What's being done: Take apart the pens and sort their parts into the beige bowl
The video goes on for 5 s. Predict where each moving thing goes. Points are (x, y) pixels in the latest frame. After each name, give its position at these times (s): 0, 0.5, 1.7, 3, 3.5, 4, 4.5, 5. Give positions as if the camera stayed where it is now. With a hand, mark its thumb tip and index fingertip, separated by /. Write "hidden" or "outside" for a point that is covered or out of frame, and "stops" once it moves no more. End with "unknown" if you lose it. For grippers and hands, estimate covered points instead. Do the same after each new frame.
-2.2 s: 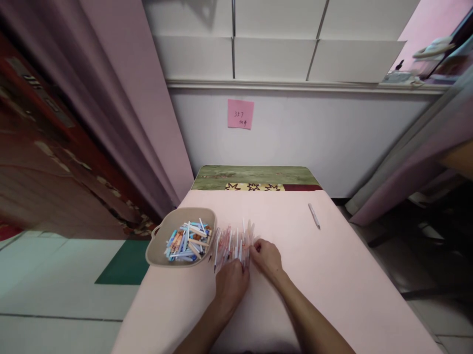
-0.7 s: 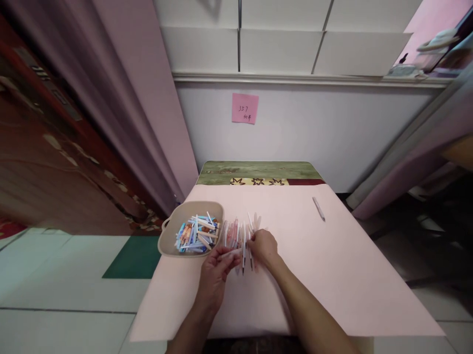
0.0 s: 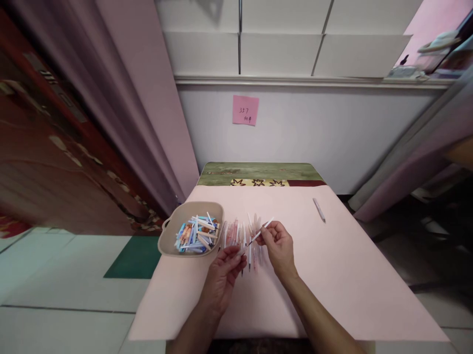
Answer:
translucent pink pen front section: (236, 255) (240, 256) (243, 257) (234, 273) (235, 273) (247, 282) (258, 289) (263, 297)
white pen refill: (260, 232) (258, 236) (245, 244) (228, 257) (231, 258) (245, 267) (258, 268) (264, 272)
translucent pink pen barrel: hidden hidden hidden hidden hidden (261, 248) (263, 239) (267, 239)
left hand: (241, 257)/(237, 249) (243, 259)/(238, 251) (245, 263)/(243, 255) (233, 266)/(231, 257) (238, 268)/(233, 259) (248, 274)/(245, 263) (261, 281)/(259, 271) (268, 287)/(265, 276)
right hand: (263, 228)/(266, 231) (260, 231)/(264, 235) (255, 243)/(254, 240) (272, 258)/(271, 258) (256, 263)/(259, 266) (264, 248)/(263, 248) (265, 241)/(260, 241) (269, 244)/(261, 240)

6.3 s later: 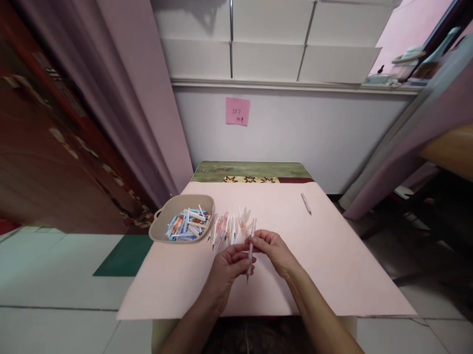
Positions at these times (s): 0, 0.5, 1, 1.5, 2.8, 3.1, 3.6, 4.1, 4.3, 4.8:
translucent pink pen front section: (249, 267) (248, 268) (247, 268) (246, 267) (246, 265) (246, 262) (244, 250) (272, 222) (303, 204) (303, 205)
translucent pink pen barrel: (253, 233) (252, 233) (250, 233) (247, 232) (246, 233) (246, 231) (243, 228) (273, 205) (301, 190) (299, 195)
left hand: (253, 259)/(251, 249) (251, 258)/(251, 251) (252, 258)/(245, 249) (251, 256)/(243, 248) (250, 257)/(242, 248) (250, 254)/(243, 243) (246, 247)/(237, 240) (247, 260)/(244, 248) (245, 270)/(247, 259) (245, 271)/(250, 261)
right hand: (252, 239)/(250, 242) (252, 239)/(245, 244) (251, 236)/(244, 240) (251, 236)/(242, 238) (247, 240)/(242, 241) (249, 237)/(240, 242) (246, 236)/(244, 242) (274, 216)/(275, 222) (301, 201)/(302, 205) (303, 200)/(305, 202)

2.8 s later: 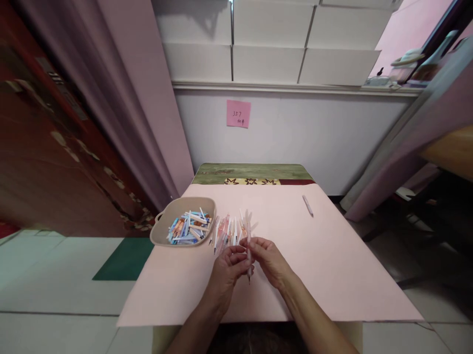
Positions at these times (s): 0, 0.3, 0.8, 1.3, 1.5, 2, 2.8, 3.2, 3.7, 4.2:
translucent pink pen front section: (249, 269) (249, 267) (247, 256) (274, 227) (305, 208) stops
translucent pink pen barrel: (249, 236) (249, 235) (246, 234) (275, 209) (304, 194) (301, 198) stops
left hand: (253, 261)/(245, 251) (253, 258)/(245, 247) (249, 251)/(239, 243) (250, 264)/(247, 251) (247, 274)/(249, 262) (248, 275)/(253, 265) (222, 247)/(223, 246) (223, 243)/(222, 247) (217, 256)/(216, 258) (214, 255)/(214, 258)
right hand: (250, 243)/(245, 245) (252, 240)/(242, 246) (249, 240)/(247, 245) (276, 219)/(277, 224) (303, 203)/(304, 207) (304, 202)/(307, 204) (262, 238)/(263, 246) (253, 242)/(254, 249) (244, 243)/(244, 241) (243, 249)/(238, 246)

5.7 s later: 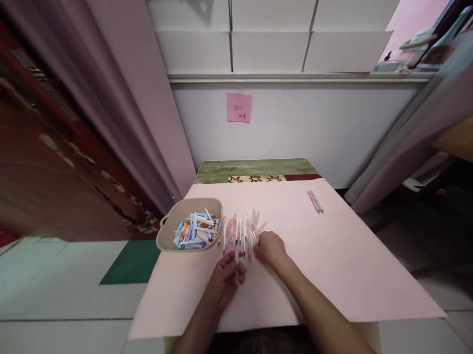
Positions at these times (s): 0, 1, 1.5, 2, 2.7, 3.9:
clear pen front section: (236, 272) (244, 259) (247, 255) (257, 261) (256, 252) (271, 267)
white pen refill: hidden (275, 235) (280, 241) (281, 248) (295, 238) (279, 248)
left hand: (237, 263)/(239, 257) (250, 254)/(244, 263) (253, 259)/(250, 265) (260, 256)/(259, 252) (251, 254)/(249, 251) (272, 273)/(268, 269)
right hand: (262, 246)/(261, 246) (277, 242)/(277, 247) (276, 249)/(276, 254) (276, 250)/(273, 249) (293, 239)/(288, 237) (278, 248)/(273, 253)

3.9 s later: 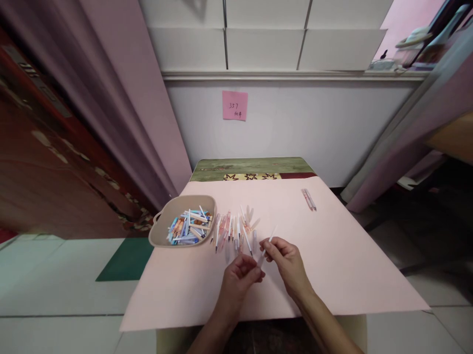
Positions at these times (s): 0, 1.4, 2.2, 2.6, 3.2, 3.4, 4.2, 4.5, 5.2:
clear pen front section: (259, 263) (227, 248) (225, 247) (225, 248) (226, 248) (227, 248) (248, 267) (251, 269) (254, 274)
white pen refill: (268, 244) (224, 240) (221, 237) (221, 237) (223, 238) (225, 239) (252, 244) (255, 246) (258, 249)
translucent peach pen barrel: hidden hidden hidden hidden (246, 228) (247, 226) (258, 217) (260, 218) (263, 222)
left hand: (259, 268)/(256, 264) (231, 253)/(230, 251) (229, 250)/(229, 249) (229, 251)/(229, 248) (230, 251)/(229, 248) (230, 252)/(229, 247) (250, 257)/(254, 259) (253, 259)/(258, 261) (258, 261)/(262, 264)
right hand: (266, 244)/(262, 249) (256, 241)/(252, 240) (258, 230)/(259, 237) (255, 237)/(258, 243) (247, 228)/(248, 232) (249, 229)/(250, 233) (256, 225)/(251, 224) (260, 226)/(254, 225) (263, 232)/(256, 231)

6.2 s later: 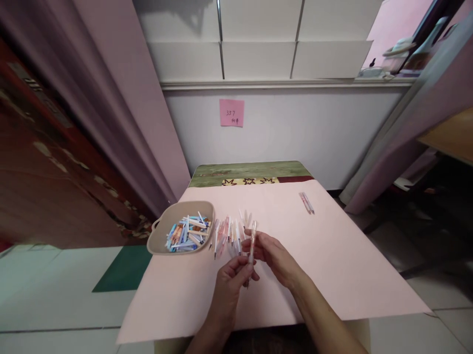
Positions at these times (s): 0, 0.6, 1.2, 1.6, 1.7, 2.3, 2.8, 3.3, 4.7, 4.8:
clear pen front section: (248, 271) (249, 268) (249, 253) (249, 241) (248, 237) (245, 230) (265, 228) hidden (305, 205) (305, 205)
translucent peach pen barrel: (253, 235) (251, 231) (251, 219) (251, 207) (249, 203) (245, 197) (263, 207) (300, 192) stops
left hand: (253, 264)/(256, 263) (252, 262)/(255, 262) (252, 248)/(256, 251) (252, 234)/(257, 237) (252, 230)/(255, 230) (249, 226)/(251, 222) (257, 242)/(253, 238) (234, 263)/(234, 268) (219, 259)/(218, 264) (220, 259)/(218, 266)
right hand: (258, 238)/(250, 242) (252, 244)/(246, 247) (256, 225)/(244, 228) (255, 217)/(244, 221) (253, 215)/(243, 220) (246, 213)/(240, 221) (266, 217)/(267, 224) (299, 200)/(303, 202) (252, 220)/(253, 224) (249, 218)/(248, 221)

